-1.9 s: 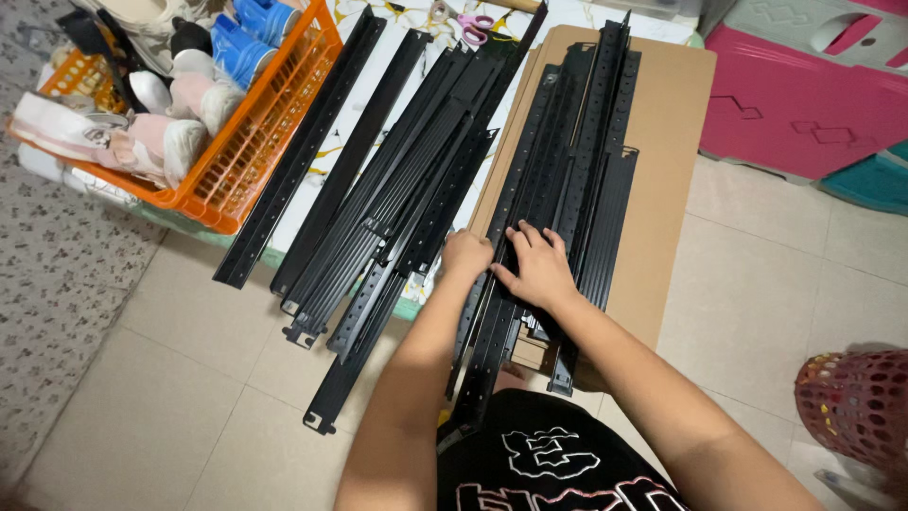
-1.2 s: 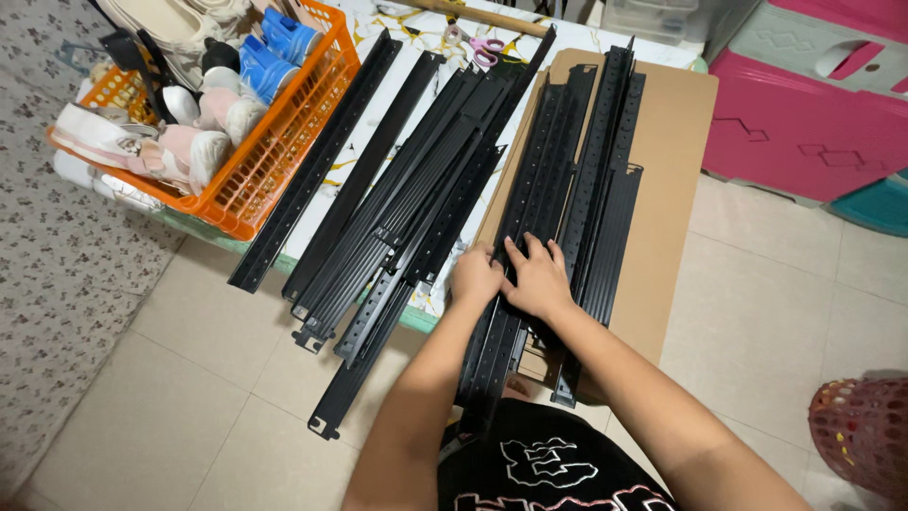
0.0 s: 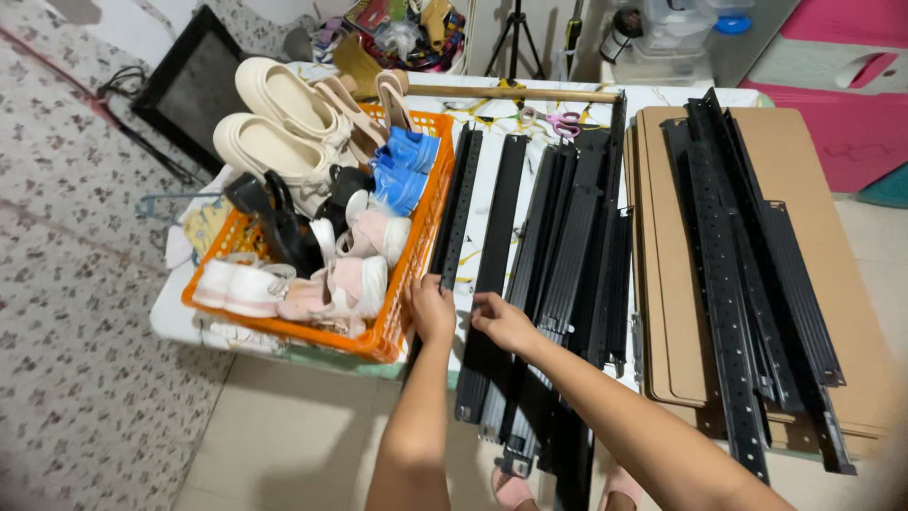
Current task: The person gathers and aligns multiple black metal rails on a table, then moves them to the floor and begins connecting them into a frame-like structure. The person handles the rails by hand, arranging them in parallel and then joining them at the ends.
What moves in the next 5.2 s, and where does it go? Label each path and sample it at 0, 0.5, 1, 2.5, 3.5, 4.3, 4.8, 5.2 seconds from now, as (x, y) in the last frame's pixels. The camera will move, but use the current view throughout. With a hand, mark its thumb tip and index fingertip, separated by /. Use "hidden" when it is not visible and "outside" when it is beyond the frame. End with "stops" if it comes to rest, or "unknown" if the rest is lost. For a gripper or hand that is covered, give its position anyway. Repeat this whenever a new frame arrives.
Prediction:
black perforated angle post: (724, 291) (724, 291) (718, 316) (453, 252) (446, 238) (454, 248) stops
black perforated angle post: (741, 241) (741, 241) (741, 241) (741, 241) (741, 241) (741, 241) (741, 241) (763, 233)
left hand: (443, 289)/(438, 281) (459, 291)/(446, 265) (677, 371)/(656, 333) (439, 302)/(437, 277) (416, 319)/(412, 315) (509, 303)/(499, 259) (734, 353)/(748, 312) (756, 349)/(740, 307)
right hand: (473, 319)/(472, 299) (500, 317)/(499, 308) (685, 325)/(682, 316) (487, 317)/(484, 308) (447, 319)/(438, 280) (514, 295)/(512, 252) (755, 317)/(770, 292) (775, 322)/(787, 292)

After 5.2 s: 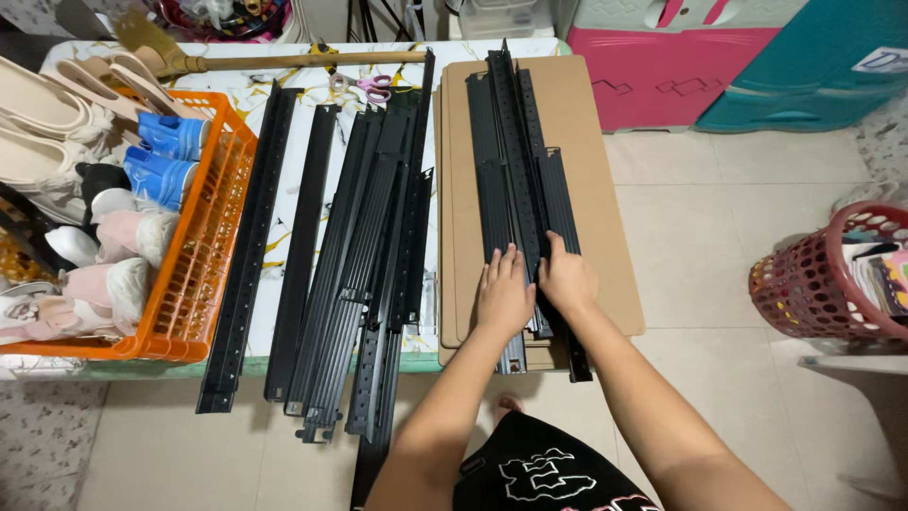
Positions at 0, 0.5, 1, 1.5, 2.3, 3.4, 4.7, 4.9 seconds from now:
black perforated angle post: (521, 182) (516, 160) (321, 184) (250, 228) (260, 226) (249, 237) stops
black perforated angle post: (549, 213) (549, 213) (549, 213) (549, 213) (549, 213) (549, 214) (352, 203) (316, 214)
left hand: (531, 288)/(517, 252) (523, 249)/(496, 227) (316, 273)/(322, 252) (252, 300)/(243, 278) (273, 320)/(246, 289) (529, 297)/(523, 264) (355, 303)/(332, 260) (301, 311)/(295, 294)
right hand: (544, 261)/(553, 232) (531, 242)/(534, 218) (346, 270)/(331, 246) (282, 309)/(267, 282) (281, 309)/(274, 282) (546, 267)/(561, 243) (341, 253)/(353, 238) (297, 268)/(311, 250)

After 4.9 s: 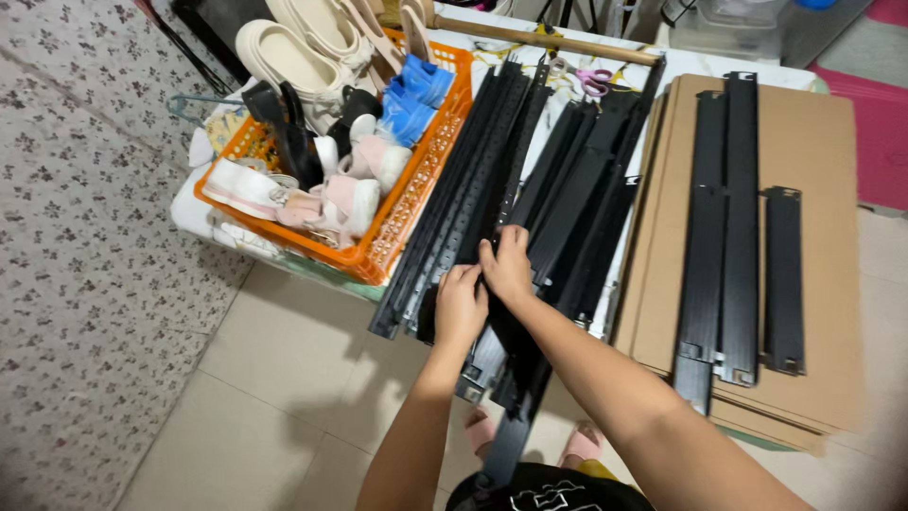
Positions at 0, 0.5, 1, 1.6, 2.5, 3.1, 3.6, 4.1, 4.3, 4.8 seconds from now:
black perforated angle post: (508, 196) (454, 191) (453, 190) (439, 197) (439, 197) hidden hidden hidden hidden hidden
short black ribbed beam: (785, 280) (785, 280) (785, 280) (785, 280) (785, 280) (785, 280) (785, 280) (806, 289) (803, 291) (801, 281)
short black ribbed beam: (702, 273) (702, 273) (702, 273) (702, 273) (753, 264) (852, 313) (836, 310) (815, 288) (809, 287) (806, 277)
left hand: (481, 285)/(480, 266) (441, 283)/(441, 265) (429, 268)/(430, 235) (530, 291)/(529, 265) (712, 324)/(689, 297) (791, 366)/(780, 332) (790, 365)/(781, 331) (838, 336)/(807, 315) (802, 339)/(789, 324) (683, 315)/(674, 293)
right hand: (484, 242)/(499, 229) (452, 257)/(460, 235) (488, 265)/(485, 247) (541, 296)/(540, 273) (765, 312)/(774, 306) (869, 351)/(872, 336) (836, 342)/(859, 334) (824, 316)/(803, 314) (812, 317)/(821, 312) (752, 305)/(766, 303)

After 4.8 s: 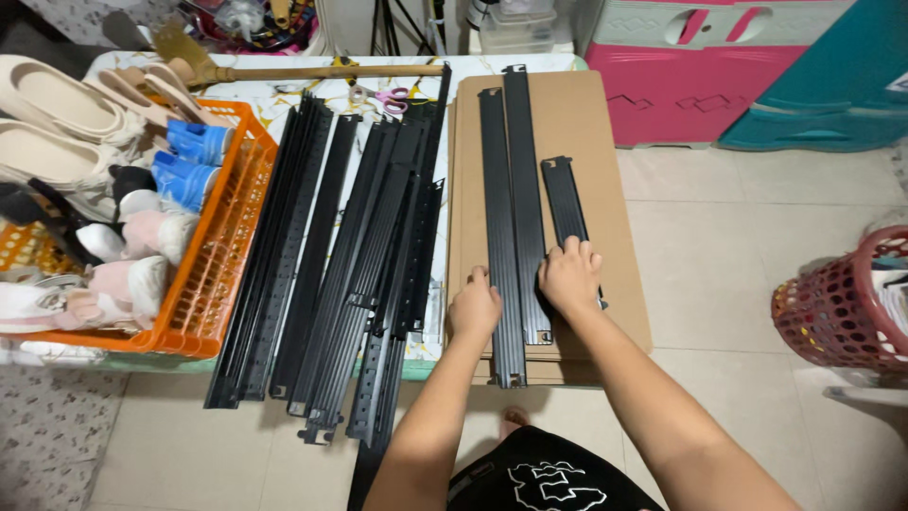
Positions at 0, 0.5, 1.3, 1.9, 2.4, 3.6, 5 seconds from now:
long black ribbed beam: (501, 231) (497, 235) (487, 223) (312, 243) (303, 236) (296, 244) (296, 244)
long black ribbed beam: (525, 200) (517, 218) (498, 222) (319, 241) (312, 234) (299, 244) (299, 244)
long black ribbed beam: (329, 254) (329, 254) (329, 254) (329, 254) (329, 254) (353, 249) (314, 232)
left hand: (493, 288)/(483, 270) (485, 274)/(488, 278) (484, 275)/(471, 269) (297, 285)/(294, 275) (292, 295)/(287, 278) (345, 302)/(324, 293) (285, 309)/(283, 286)
right hand: (543, 263)/(555, 258) (542, 291)/(547, 286) (501, 276)/(507, 285) (322, 294)/(337, 284) (323, 312)/(327, 305) (355, 329)/(359, 311) (359, 331)/(359, 312)

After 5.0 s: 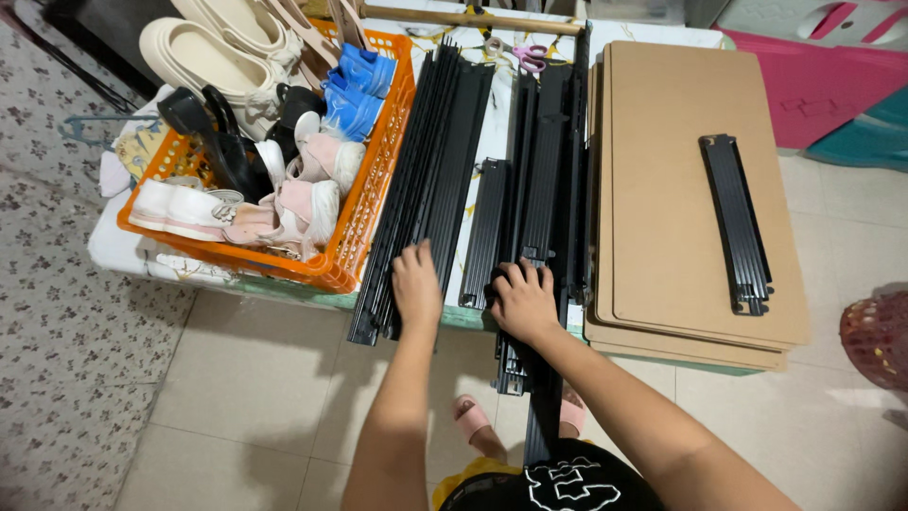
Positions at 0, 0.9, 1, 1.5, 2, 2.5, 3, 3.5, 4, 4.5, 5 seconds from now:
short black ribbed beam: (735, 224) (736, 233) (730, 234) (517, 182) (478, 233) (481, 235) hidden hidden hidden hidden hidden
short black ribbed beam: (739, 220) (740, 230) (735, 231) (521, 178) (482, 230) (484, 233) hidden hidden hidden hidden hidden
long black ribbed beam: (451, 196) (439, 211) (439, 211) (439, 211) (439, 211) (439, 211) (439, 211) (439, 211) (439, 211) hidden hidden
short black ribbed beam: (543, 189) (543, 189) (543, 189) (543, 189) (543, 189) (538, 196) (495, 191) (470, 200) (475, 220) stops
long black ribbed beam: (531, 241) (531, 241) (531, 241) (531, 241) (531, 241) (531, 241) (513, 236) (507, 230) (530, 213) (462, 207) (447, 198)
left hand: (423, 270)/(424, 246) (687, 317)/(694, 303) (695, 308)/(694, 294) (505, 237)/(495, 221) (468, 274)/(460, 235) (516, 248)/(506, 239) (485, 248)/(479, 239) (456, 270)/(449, 262) (456, 277)/(448, 270) (404, 263)/(408, 263) (434, 274)/(434, 265)
right hand: (498, 303)/(500, 284) (715, 288)/(743, 256) (714, 290)/(734, 261) (558, 294)/(571, 253) (516, 306)/(513, 284) (544, 298)/(542, 283) (514, 278)/(524, 259) (494, 292)/(507, 254) (519, 261)/(525, 239) (446, 243)/(453, 221) (458, 254)/(451, 244)

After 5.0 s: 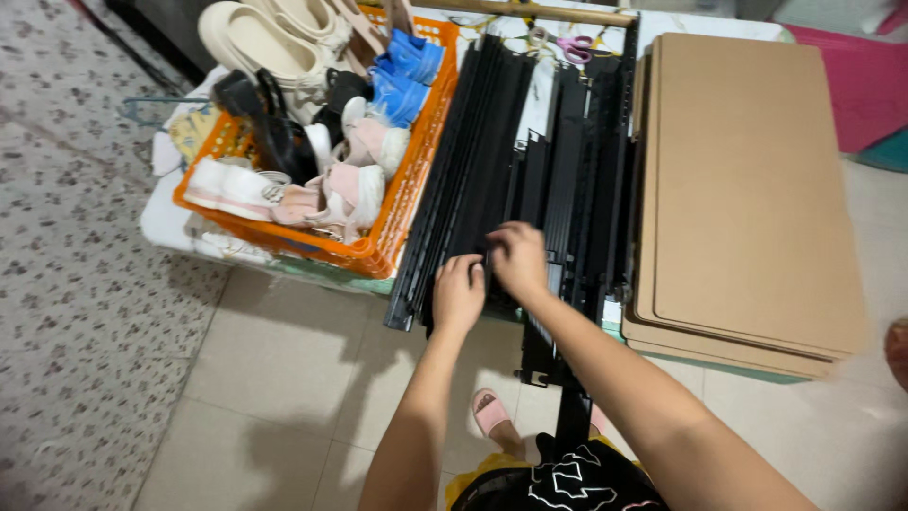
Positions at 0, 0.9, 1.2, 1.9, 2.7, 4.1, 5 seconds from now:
short black ribbed beam: (563, 192) (541, 196) (514, 211) (519, 221) stops
long black ribbed beam: (555, 227) (555, 227) (555, 227) (554, 225) (485, 198) stops
left hand: (478, 267)/(478, 258) (494, 268)/(496, 243) (496, 264)/(495, 242) (528, 296)/(521, 295) (460, 271)/(455, 261) (518, 278)/(519, 253) (529, 309)/(524, 254)
right hand: (501, 248)/(494, 237) (545, 256)/(541, 237) (516, 284)/(514, 270) (551, 289)/(549, 282) (485, 264)/(496, 236) (544, 262)/(564, 258) (568, 245)/(582, 236)

